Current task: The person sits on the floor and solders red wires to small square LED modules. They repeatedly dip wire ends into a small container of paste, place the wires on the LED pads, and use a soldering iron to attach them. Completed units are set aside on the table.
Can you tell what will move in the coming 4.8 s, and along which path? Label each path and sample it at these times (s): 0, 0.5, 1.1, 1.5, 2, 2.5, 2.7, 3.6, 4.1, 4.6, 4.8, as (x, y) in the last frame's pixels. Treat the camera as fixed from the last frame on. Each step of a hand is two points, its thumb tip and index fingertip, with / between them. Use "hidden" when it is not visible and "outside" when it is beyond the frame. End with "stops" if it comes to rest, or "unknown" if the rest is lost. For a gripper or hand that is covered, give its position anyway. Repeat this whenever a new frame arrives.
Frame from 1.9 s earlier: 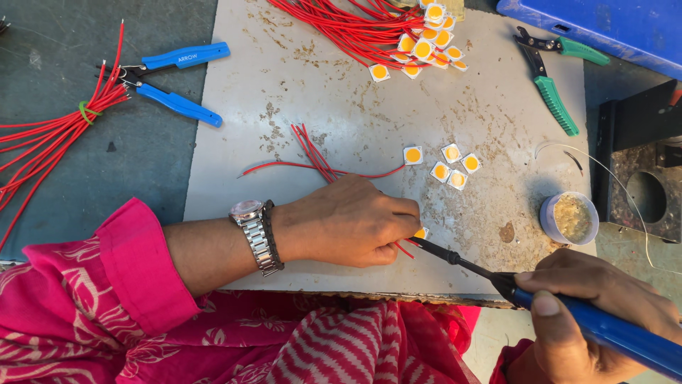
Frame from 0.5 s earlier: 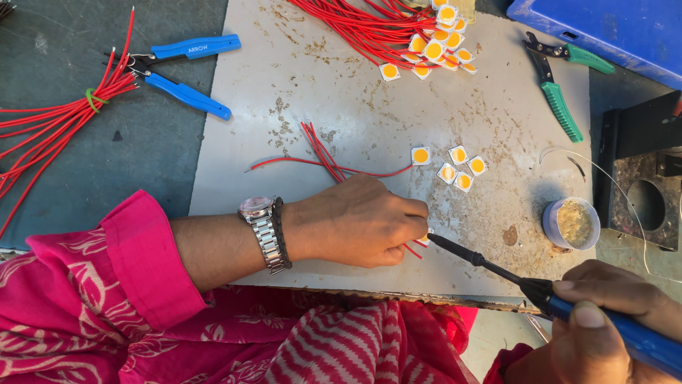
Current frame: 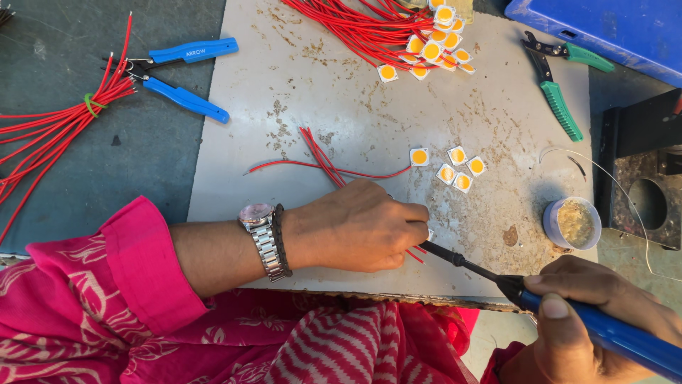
blue soldering iron: (565, 311) (572, 315) (564, 317) (569, 313) (556, 199) (514, 211) (500, 213) (481, 230) (513, 249) (603, 299) (569, 306)
square yellow and white LED module: (428, 234) (428, 237) (428, 236) (425, 240) (421, 238) (415, 136) (419, 150) (423, 156) stops
square yellow and white LED module: (447, 174) (447, 174) (447, 174) (447, 174) (447, 174) (454, 215) (453, 216) (428, 231) stops
loose red wires: (326, 166) (328, 168) (326, 169) (325, 170) (325, 170) (288, 144) (289, 145) (325, 174) stops
left hand: (396, 249)/(395, 240) (394, 247)/(395, 243) (394, 252)/(395, 244) (393, 252)/(395, 245) (393, 252)/(396, 244) (401, 165)/(395, 153) (403, 166)/(399, 161) (404, 247)/(406, 235) (406, 253)/(410, 236) (403, 246)/(405, 237) (403, 245)/(404, 236)
right hand: (546, 288)/(545, 284) (580, 305)/(574, 296) (538, 294)/(541, 282) (587, 310)/(584, 298) (527, 202)/(548, 174) (476, 231)/(503, 203) (458, 233)/(491, 213) (429, 246)/(471, 236) (482, 252)/(512, 231) (635, 338)/(614, 313) (603, 311)/(602, 305)

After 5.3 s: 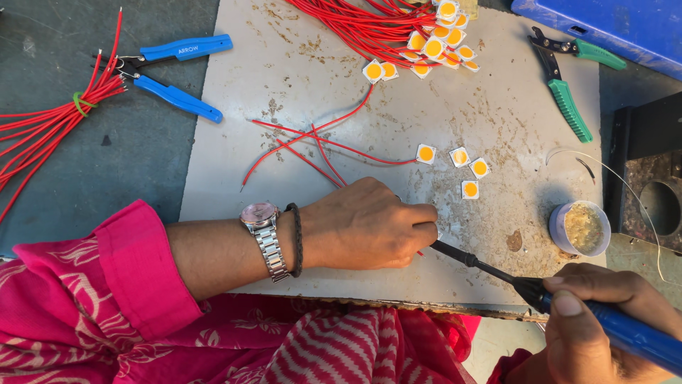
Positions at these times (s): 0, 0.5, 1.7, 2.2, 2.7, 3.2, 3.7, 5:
blue soldering iron: (570, 307) (546, 327) (511, 212) (491, 232) (484, 237) (508, 249) (641, 321) outside
square yellow and white LED module: (437, 234) hidden (425, 141) (424, 166) stops
square yellow and white LED module: (470, 190) (470, 190) (454, 206) (431, 228) (430, 233) (433, 237) (432, 235) (425, 234)
loose red wires: (329, 172) (327, 171) (275, 153) (330, 154) (344, 160) (348, 161) (347, 160) (333, 157)
left hand: (407, 247)/(401, 238) (405, 248)/(403, 240) (408, 170)/(408, 159) (417, 228)/(415, 220) (408, 246)/(409, 235) (410, 247)/(409, 235) (405, 241)/(402, 235) (386, 250)/(386, 239)
right hand: (562, 293)/(565, 288) (536, 308)/(540, 306) (479, 226)/(498, 202) (434, 243)/(478, 222) (430, 247)/(474, 228) (466, 247)/(495, 233) outside/(663, 332) outside

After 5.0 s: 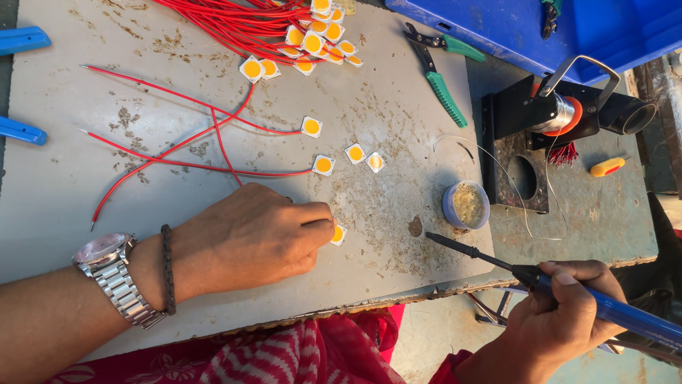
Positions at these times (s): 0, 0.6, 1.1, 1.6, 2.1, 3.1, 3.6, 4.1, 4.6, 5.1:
blue soldering iron: (554, 286) (551, 297) (550, 292) (551, 259) (547, 256) (563, 285) (563, 290) (561, 281) (561, 254) (561, 253)
right hand: (567, 284)/(563, 290) (563, 298)/(555, 300) (570, 287)/(570, 293) (579, 252)/(558, 257) (570, 246)/(556, 255) (580, 278)/(562, 283) (574, 285)/(573, 294) (579, 270)/(580, 276) (577, 231)/(560, 243) (581, 235)/(567, 247)

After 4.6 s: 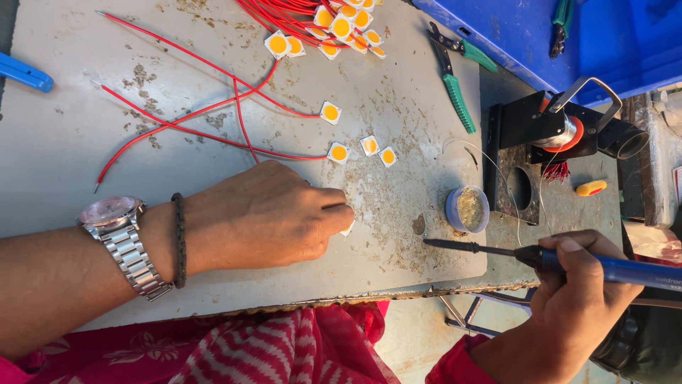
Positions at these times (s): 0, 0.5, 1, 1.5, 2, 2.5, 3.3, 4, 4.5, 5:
blue soldering iron: (556, 261) (556, 261) (554, 264) (537, 266) (506, 273) (475, 277) (471, 288) (461, 289) (465, 294) (464, 293)
left hand: (316, 234)/(315, 227) (314, 234)/(313, 228) (313, 234)/(312, 228) (316, 236)/(315, 228) (323, 230)/(318, 224) (321, 233)/(316, 228) (317, 236)/(313, 233) (316, 240)/(312, 236) (314, 239)/(308, 237) (311, 241)/(305, 238)
right hand: (574, 241)/(556, 252) (577, 245)/(562, 256) (576, 253)/(556, 259) (573, 258)/(552, 264) (538, 271)/(517, 285) (488, 273)/(475, 279) (487, 281)/(479, 286) (459, 278)/(457, 275) (471, 281)/(466, 280) (475, 282)/(467, 282)

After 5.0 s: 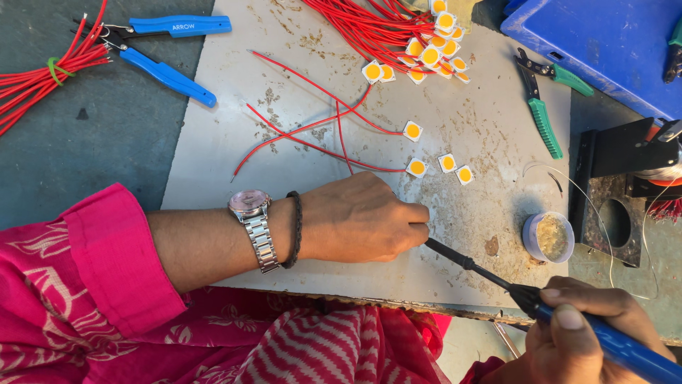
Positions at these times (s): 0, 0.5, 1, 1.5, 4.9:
blue soldering iron: (554, 316) (583, 309) (550, 288) (538, 296) hidden
banded bundle of red wires: (45, 79) (45, 79) (45, 79) (45, 79) (297, 265)
square LED module with red wire: (372, 71) (372, 71) (368, 76) (410, 142) hidden
square yellow and white LED module: (412, 130) (412, 130) (407, 134) (415, 162) hidden
square yellow and white LED module: (417, 167) (417, 167) (417, 167) (408, 180) hidden
left hand: (396, 239)/(391, 235) (395, 241)/(390, 237) (399, 141)/(374, 84) (368, 194)/(365, 152) (284, 268)/(291, 248)
right hand: (569, 306)/(558, 305) (609, 323)/(579, 311) (558, 311)/(561, 278) (542, 310)/(543, 278) unknown

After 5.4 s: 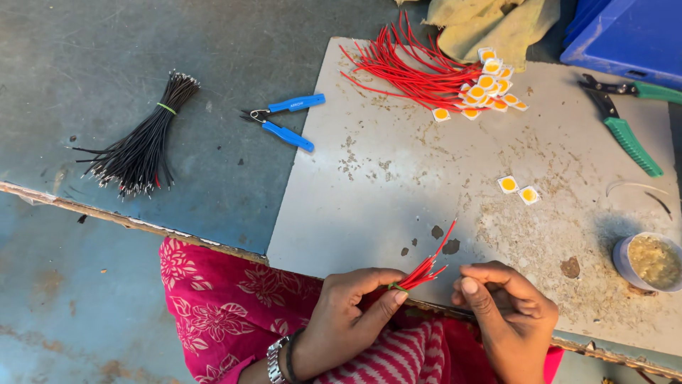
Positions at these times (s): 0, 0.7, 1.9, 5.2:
banded bundle of red wires: (410, 279) (411, 295) (415, 287) (256, 194)
banded bundle of black wires: (144, 141) (144, 141) (144, 141) (309, 238)
left hand: (403, 293)/(408, 277) (394, 309)/(399, 290) (405, 300)/(407, 281) (303, 218)/(336, 215)
right hand: (466, 283)/(465, 269) (457, 284)/(476, 249) (445, 281)/(448, 256) (490, 246)/(491, 232)

